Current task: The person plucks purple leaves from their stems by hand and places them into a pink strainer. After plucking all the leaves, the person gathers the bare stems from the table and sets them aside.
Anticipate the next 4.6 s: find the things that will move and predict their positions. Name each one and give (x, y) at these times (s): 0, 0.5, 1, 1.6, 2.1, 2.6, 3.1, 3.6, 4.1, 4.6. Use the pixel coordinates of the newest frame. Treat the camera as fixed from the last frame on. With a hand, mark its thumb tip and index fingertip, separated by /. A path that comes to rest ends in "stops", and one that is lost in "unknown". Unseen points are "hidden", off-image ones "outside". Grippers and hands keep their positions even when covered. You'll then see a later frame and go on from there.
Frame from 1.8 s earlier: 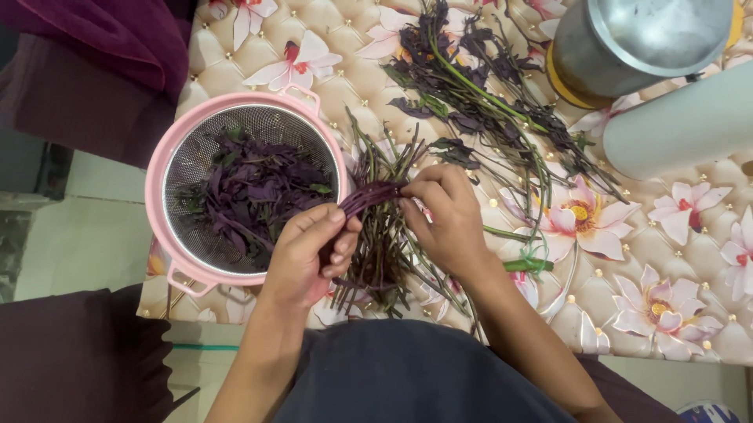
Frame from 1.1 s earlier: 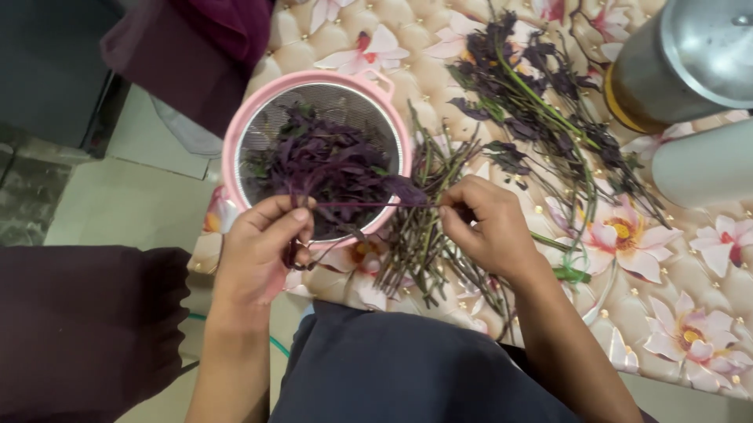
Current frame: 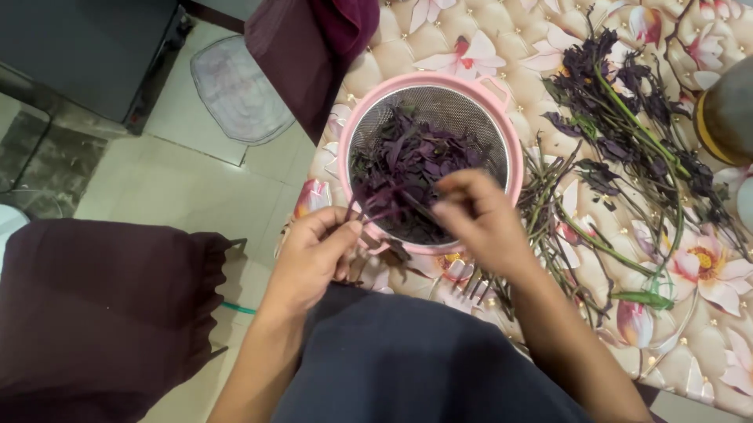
bunch of thin purple stems: (367, 211) (377, 205) (398, 212) (383, 205) (389, 226) (370, 218) (365, 217) (378, 225) (395, 223) (384, 235)
left hand: (357, 225)/(366, 231) (366, 216)/(371, 224) (390, 222)/(394, 227) (366, 222)/(371, 223) (376, 231)/(376, 238) (346, 220)/(348, 222) (342, 210)/(335, 222) (359, 228)/(352, 236) (387, 229)/(374, 237) (377, 228)/(367, 237)
right hand: (443, 208)/(445, 190) (411, 215)/(411, 200) (436, 207)/(439, 203) (511, 171)/(509, 178) (422, 201)/(407, 180) (429, 204)/(427, 200) (441, 223)/(429, 199) (443, 199)/(444, 195) (455, 184)/(459, 186) (517, 157)/(510, 159)

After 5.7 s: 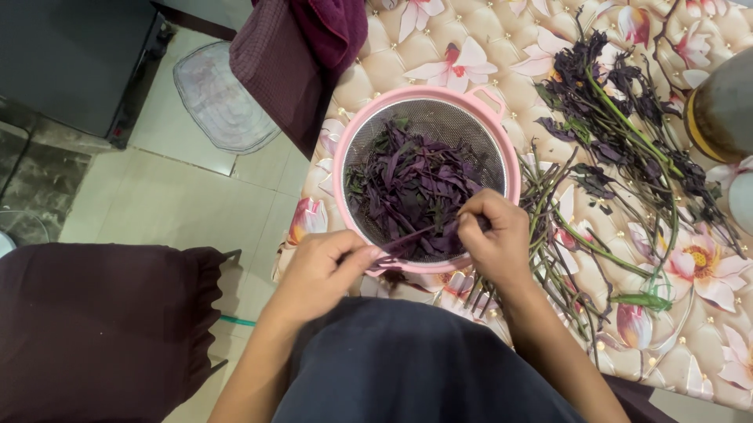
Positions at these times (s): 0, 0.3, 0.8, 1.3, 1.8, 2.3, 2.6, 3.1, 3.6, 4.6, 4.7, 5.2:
bunch of thin purple stems: (392, 247) (407, 262) (389, 256) (386, 258) (369, 255) (350, 239) (345, 232) (328, 215) (392, 234) (364, 233) (362, 233) (393, 229)
left hand: (374, 253)/(369, 259) (396, 260)/(389, 270) (374, 262)/(376, 268) (375, 260)/(371, 259) (353, 247)/(356, 258) (331, 232)/(338, 243) (333, 242)/(330, 235) (316, 218)/(317, 224) (384, 247)/(383, 251) (354, 242)/(355, 248) (353, 242)/(353, 249) (389, 246)/(388, 255)
right hand: (468, 217)/(467, 217) (517, 183)/(504, 186) (420, 238)/(406, 230) (405, 263)/(408, 250) (551, 178)/(541, 193) (433, 218)/(428, 176) (416, 234)/(404, 222) (445, 227)/(439, 227) (494, 181)/(487, 186) (412, 235)/(405, 222) (414, 236)/(407, 228) (446, 206)/(435, 212)

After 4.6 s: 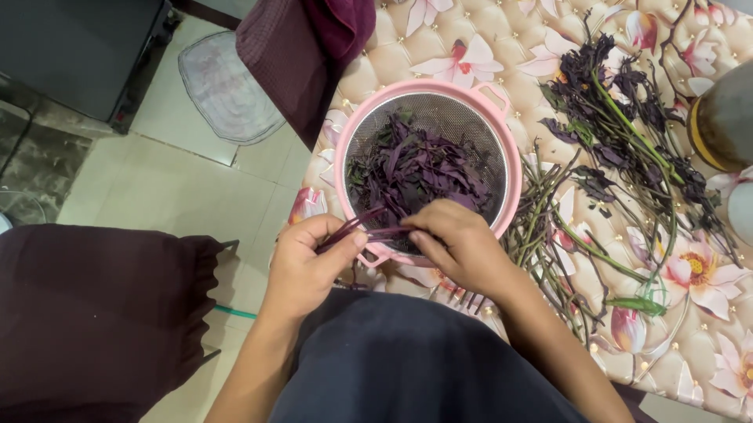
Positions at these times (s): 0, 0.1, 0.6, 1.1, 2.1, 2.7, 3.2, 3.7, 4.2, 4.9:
bunch of thin purple stems: (368, 228) (367, 228) (398, 226) (359, 214) (399, 229) (328, 228) (438, 228) (555, 242) (561, 229) (561, 229)
curved green stem with purple leaves: hidden hidden hidden hidden hidden hidden hidden hidden (653, 195) (631, 197)
left hand: (359, 237)/(360, 243) (357, 236)/(357, 244) (393, 242)/(392, 251) (350, 222)/(351, 229) (394, 240)/(395, 247) (311, 239)/(316, 244) (440, 225)/(447, 235) (552, 272)/(545, 230) (546, 245)/(541, 227) (574, 242)/(568, 215)
right hand: (416, 232)/(410, 219) (419, 233)/(412, 224) (452, 204)/(440, 210) (521, 179)/(502, 172) (440, 220)/(444, 218) (465, 193)/(449, 157) (458, 297)/(452, 252) (573, 293)/(562, 276) (631, 218)/(645, 205) (633, 226)/(641, 223)

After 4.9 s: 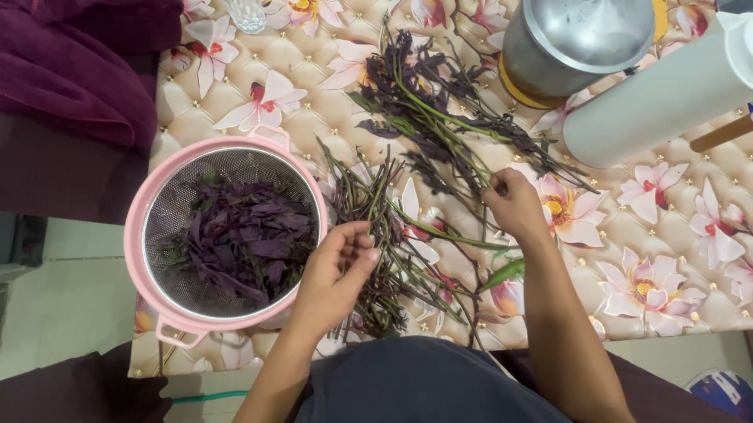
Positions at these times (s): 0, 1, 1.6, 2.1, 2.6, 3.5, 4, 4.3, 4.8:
curved green stem with purple leaves: (468, 167) (399, 192) (382, 37) (398, 74) (404, 101) (404, 101) (404, 101) (402, 111) (441, 120)
thick green stem with purple leaves: (438, 113) (420, 149) (527, 85) (543, 49) (479, 93) (567, 83) (545, 116) (504, 141) (504, 141)
thin dark leafy sprig: hidden hidden hidden hidden (445, 138) (434, 143) (474, 170) hidden hidden
left hand: (375, 253)/(369, 226) (404, 206)/(403, 198) (393, 52)/(395, 47) (410, 91)/(405, 84) (468, 155)/(457, 148) (439, 183)/(436, 175) (488, 233)/(484, 194) (466, 232)/(466, 222) (435, 216)/(438, 198)
right hand: (484, 193)/(492, 186) (461, 207)/(466, 191) (538, 122)/(539, 119) (537, 109)/(540, 97) (501, 145)/(511, 133) (562, 142)/(574, 138) (547, 150)/(574, 136) (448, 166)/(449, 153) (457, 152)/(455, 146)

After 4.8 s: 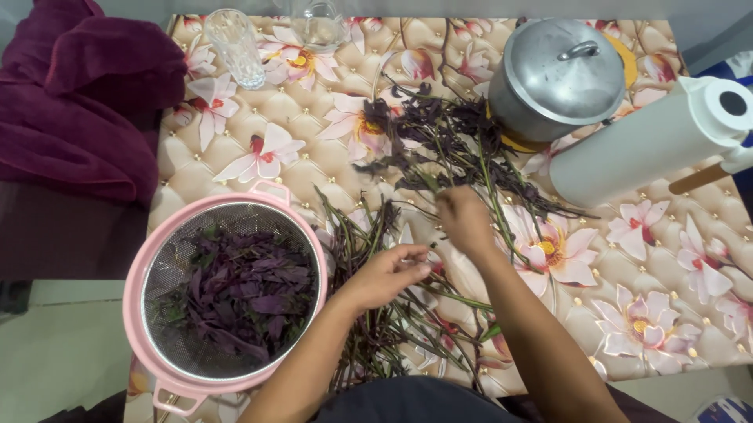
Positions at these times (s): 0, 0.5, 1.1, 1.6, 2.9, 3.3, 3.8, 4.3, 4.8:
curved green stem with purple leaves: (426, 179) (513, 144) (388, 214) (237, 290) (85, 335) (179, 307) (159, 312) (149, 319) (166, 305)
left hand: (426, 270)/(428, 250) (451, 265)/(446, 231) (433, 295)/(426, 277) (357, 348)/(359, 314) (146, 383)/(153, 367) (204, 373)/(209, 366) (191, 372)/(196, 368) (187, 379)/(191, 373) (200, 369)/(201, 362)
right hand: (443, 204)/(441, 198) (504, 193)/(498, 185) (397, 257)/(395, 220) (279, 360)/(266, 289) (246, 368)/(246, 357) (301, 289)/(296, 295) (357, 262)/(350, 263) (237, 362)/(224, 350) (272, 350)/(272, 342)

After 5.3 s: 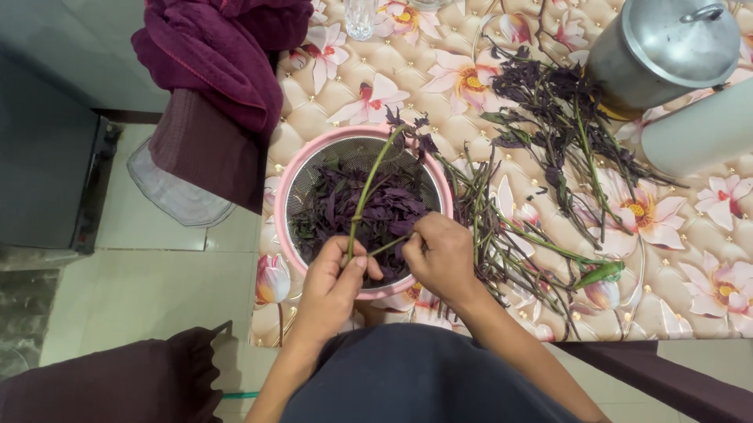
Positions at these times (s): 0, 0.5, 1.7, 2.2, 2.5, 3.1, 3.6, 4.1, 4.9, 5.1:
curved green stem with purple leaves: (366, 188) (334, 188) (346, 193) (369, 202) (359, 202) (314, 193) (342, 193) (318, 189) (186, 179) (230, 206)
left hand: (365, 258)/(367, 255) (333, 261)/(334, 256) (346, 270)/(343, 268) (357, 273)/(352, 267) (338, 255)/(336, 253) (286, 246)/(298, 256) (317, 243)/(327, 251) (299, 240)/(311, 248) (194, 255)/(212, 263) (230, 255)/(247, 260)
right hand: (418, 234)/(418, 233) (423, 227)/(416, 219) (434, 193)/(425, 194) (358, 258)/(352, 246) (358, 263)/(362, 255) (401, 246)/(399, 241) (426, 214)/(426, 222) (409, 253)/(408, 259) (436, 208)/(432, 223) (383, 205)/(371, 207)

